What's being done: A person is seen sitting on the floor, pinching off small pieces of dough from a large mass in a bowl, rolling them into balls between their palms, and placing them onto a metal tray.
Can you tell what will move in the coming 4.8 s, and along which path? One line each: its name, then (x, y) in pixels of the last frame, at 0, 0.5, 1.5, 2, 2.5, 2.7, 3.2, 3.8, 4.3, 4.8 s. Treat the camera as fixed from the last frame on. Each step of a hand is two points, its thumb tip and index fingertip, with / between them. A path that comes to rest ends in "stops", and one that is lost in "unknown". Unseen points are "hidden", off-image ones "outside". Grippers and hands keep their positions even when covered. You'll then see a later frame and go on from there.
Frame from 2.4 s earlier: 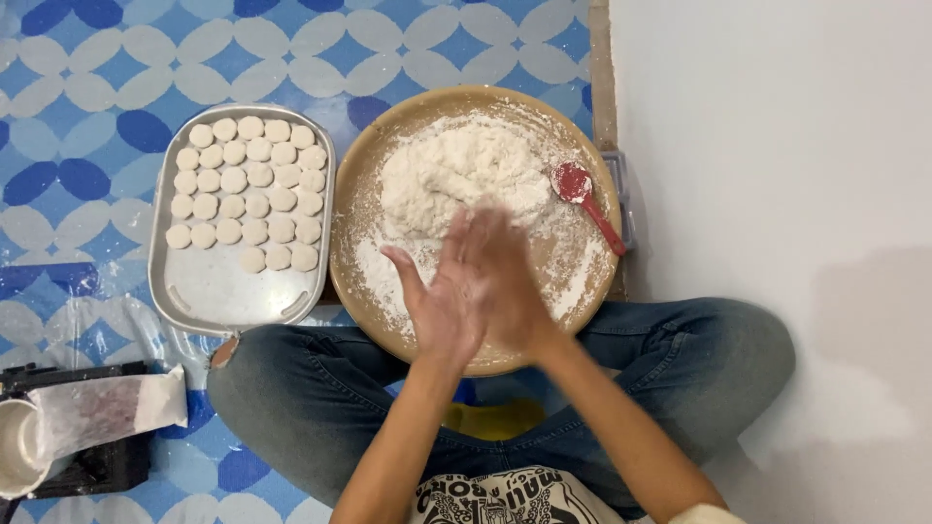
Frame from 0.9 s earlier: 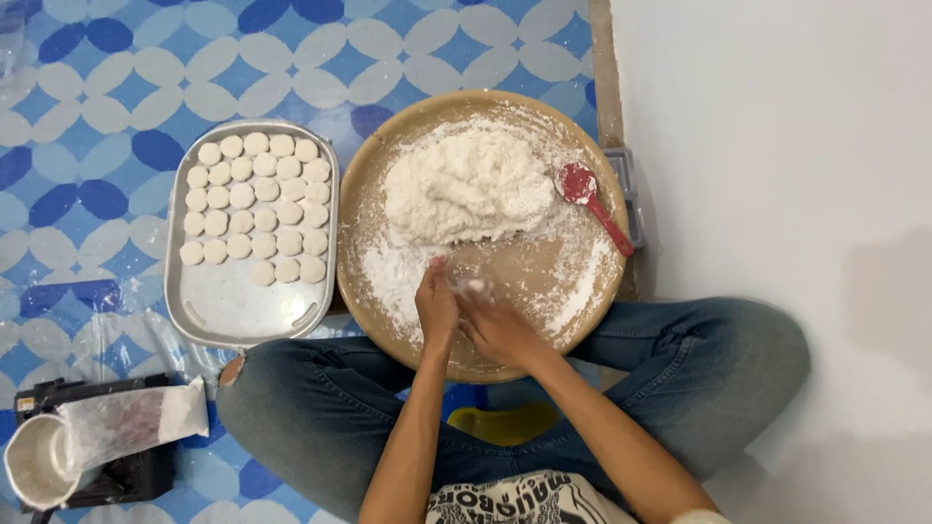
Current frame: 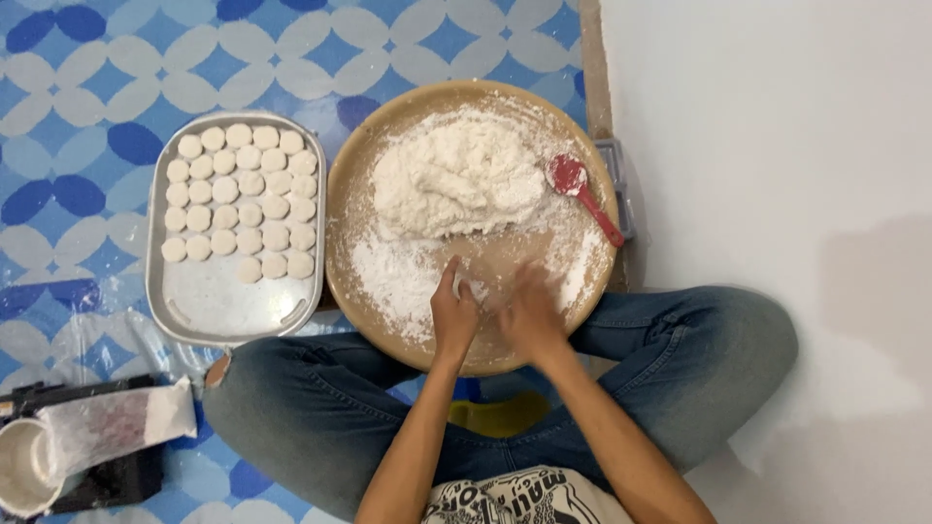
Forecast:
small white dough piece: (475, 288) (511, 271) (492, 280) (483, 285) (486, 280) (482, 276) (490, 283) (483, 283) hidden hidden
left hand: (463, 284)/(458, 256) (508, 317)/(506, 269) (485, 298)/(480, 268) (483, 293)/(484, 281) (488, 283)/(486, 273) (482, 277)/(482, 267) (486, 279)/(473, 259) (477, 274)/(484, 270) (435, 256)/(480, 249) (397, 271)/(465, 254)
right hand: (499, 298)/(515, 265) (537, 283)/(536, 254) (492, 319)/(502, 288) (517, 313)/(523, 275) (505, 306)/(505, 265) (502, 308)/(498, 263) (489, 297)/(498, 265) (476, 312)/(486, 268) (464, 284)/(465, 236) (453, 303)/(460, 245)

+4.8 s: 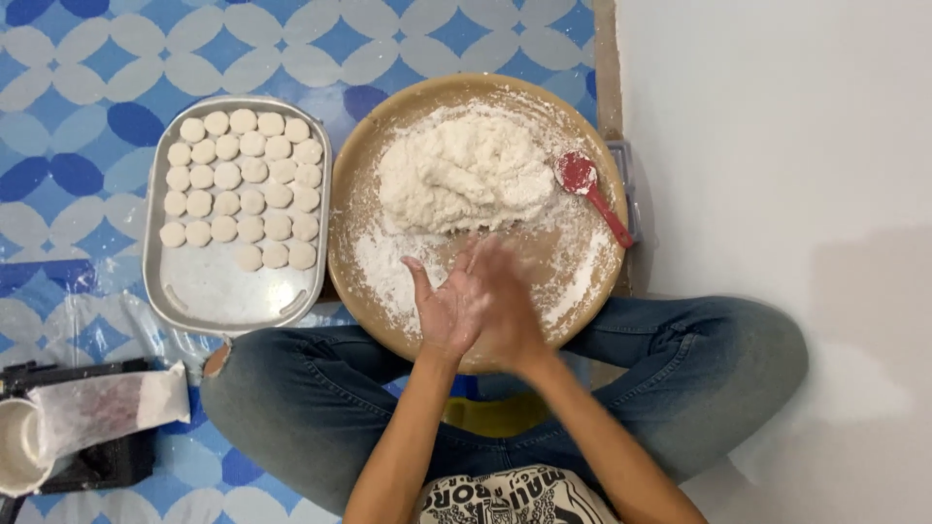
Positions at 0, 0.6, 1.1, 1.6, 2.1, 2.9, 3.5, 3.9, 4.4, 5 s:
small white dough piece: hidden (489, 283) (489, 283) (489, 283) (484, 278) (511, 289) (505, 287) (499, 285) (492, 282) (494, 274)
left hand: (404, 262)/(475, 246) (454, 259)/(456, 252) (446, 262)/(454, 266) (458, 261)/(462, 267) (473, 279)/(478, 270) (505, 312)/(501, 265) (484, 291)/(496, 272) (493, 282)/(492, 273) (495, 283)/(489, 268) (482, 271)/(492, 261)
right hand: (462, 295)/(471, 237) (522, 257)/(518, 240) (456, 320)/(464, 274) (500, 283)/(517, 235) (516, 279)/(518, 231) (527, 308)/(530, 273) (516, 308)/(518, 277) (513, 309)/(522, 282) (509, 306)/(523, 280) (505, 296)/(497, 262)

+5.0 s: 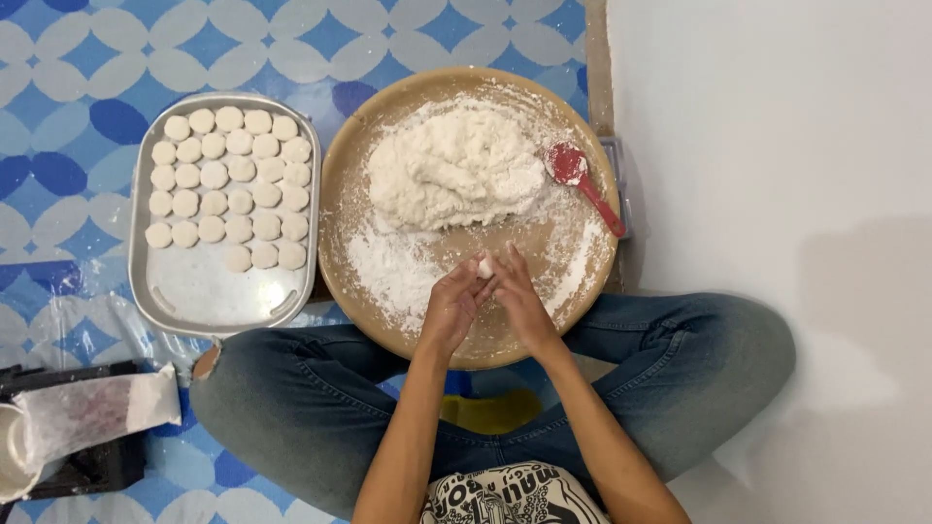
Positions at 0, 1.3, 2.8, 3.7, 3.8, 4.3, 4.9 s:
small white dough piece: (485, 268) (498, 232) (498, 232) (478, 244) hidden hidden hidden
left hand: (474, 264)/(484, 254) (471, 256)/(437, 240) (420, 252)/(423, 233) (464, 285)/(456, 256) (485, 298)/(477, 257) (475, 303)/(481, 259) (443, 284)/(436, 246)
right hand: (496, 290)/(488, 255) (497, 252)/(515, 223) (461, 316)/(458, 282) (490, 278)/(484, 239) (493, 266)/(479, 231) (506, 324)/(497, 285) (464, 308)/(487, 267)

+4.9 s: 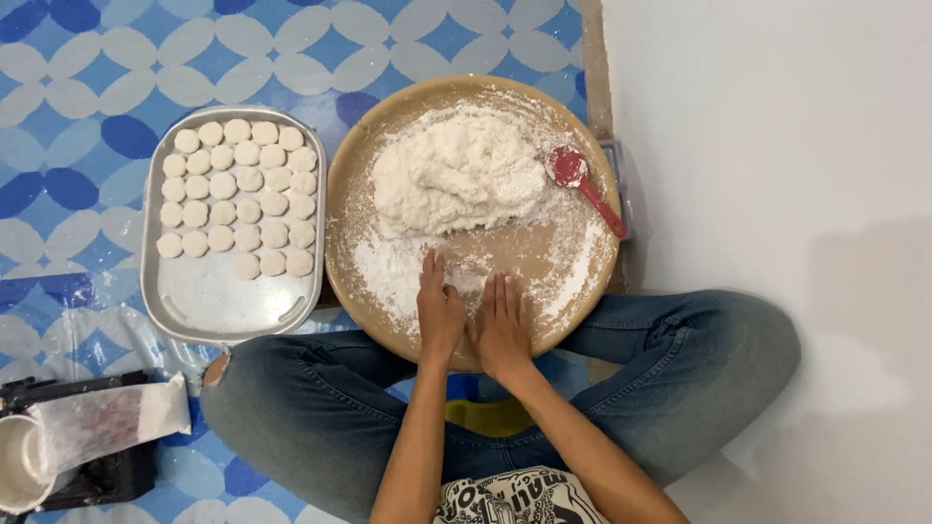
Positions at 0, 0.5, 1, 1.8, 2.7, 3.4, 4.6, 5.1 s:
left hand: (449, 291)/(441, 253) (446, 289)/(443, 253) (447, 290)/(445, 257) (461, 296)/(461, 259) (451, 291)/(443, 251) (449, 291)/(445, 253) (457, 271)/(450, 266) (465, 278)/(465, 273)
right hand: (469, 315)/(491, 274) (465, 290)/(480, 253) (457, 284)/(496, 250) (485, 322)/(488, 278) (480, 302)/(498, 264) (467, 304)/(477, 265) (483, 298)/(503, 260) (507, 300)/(499, 275)

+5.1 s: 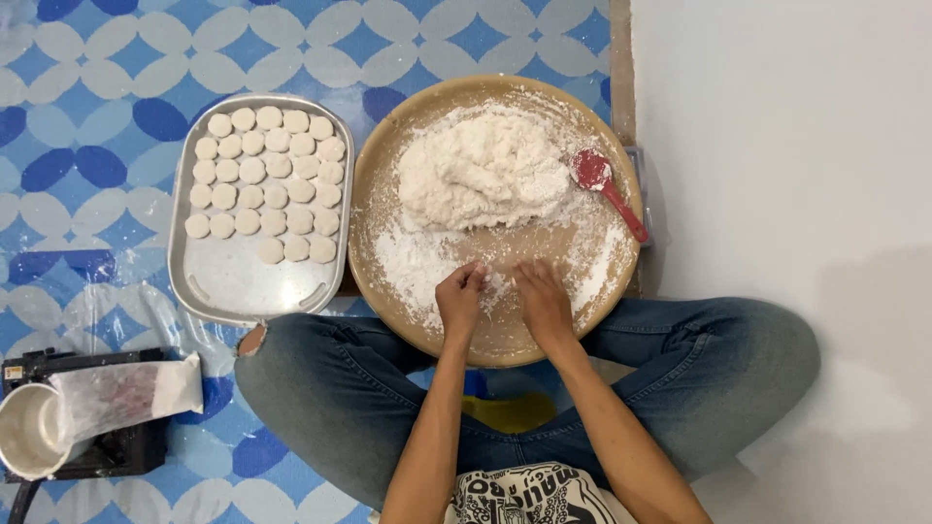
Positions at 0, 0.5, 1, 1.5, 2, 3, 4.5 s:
small white dough piece: hidden (500, 275) (514, 263) (509, 271) (509, 278) (513, 269) (506, 254)
left hand: (481, 270)/(481, 265) (508, 278)/(498, 253) (521, 281)/(502, 224) (520, 281)/(497, 232) (518, 284)/(497, 236) (521, 277)/(459, 212) (510, 275)/(460, 224)
right hand: (522, 294)/(515, 269) (502, 299)/(502, 262) (512, 280)/(503, 246) (504, 286)/(495, 251) (497, 296)/(488, 256) (506, 269)/(506, 241) (505, 261)/(514, 233)

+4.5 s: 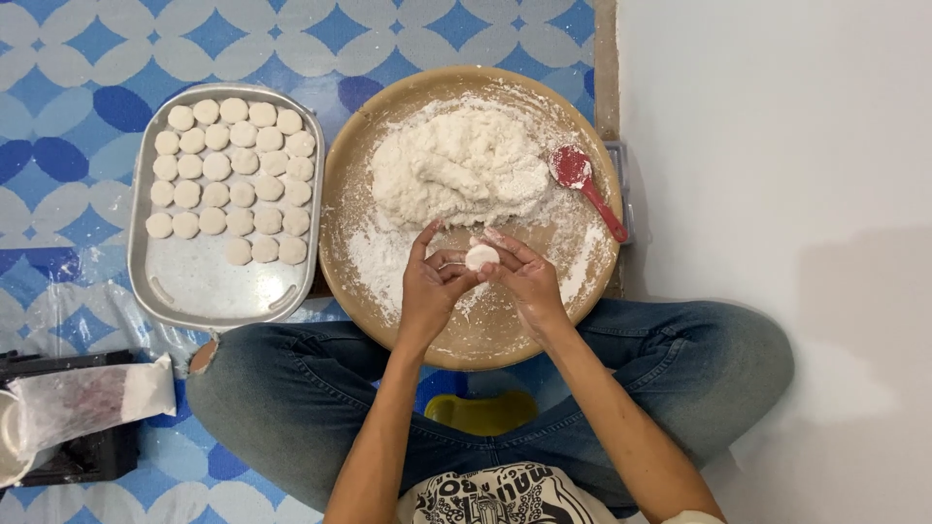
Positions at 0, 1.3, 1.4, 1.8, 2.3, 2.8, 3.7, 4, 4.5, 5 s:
left hand: (485, 281)/(435, 225) (479, 269)/(464, 250) (471, 264)/(470, 253) (457, 255)/(463, 254) (466, 257)/(462, 249) (478, 267)/(453, 237) (475, 262)/(452, 235) (476, 261)/(454, 234) (479, 266)/(450, 231) (474, 264)/(444, 230)
right hand: (480, 266)/(491, 235) (509, 245)/(500, 226) (542, 373)/(532, 371) unknown

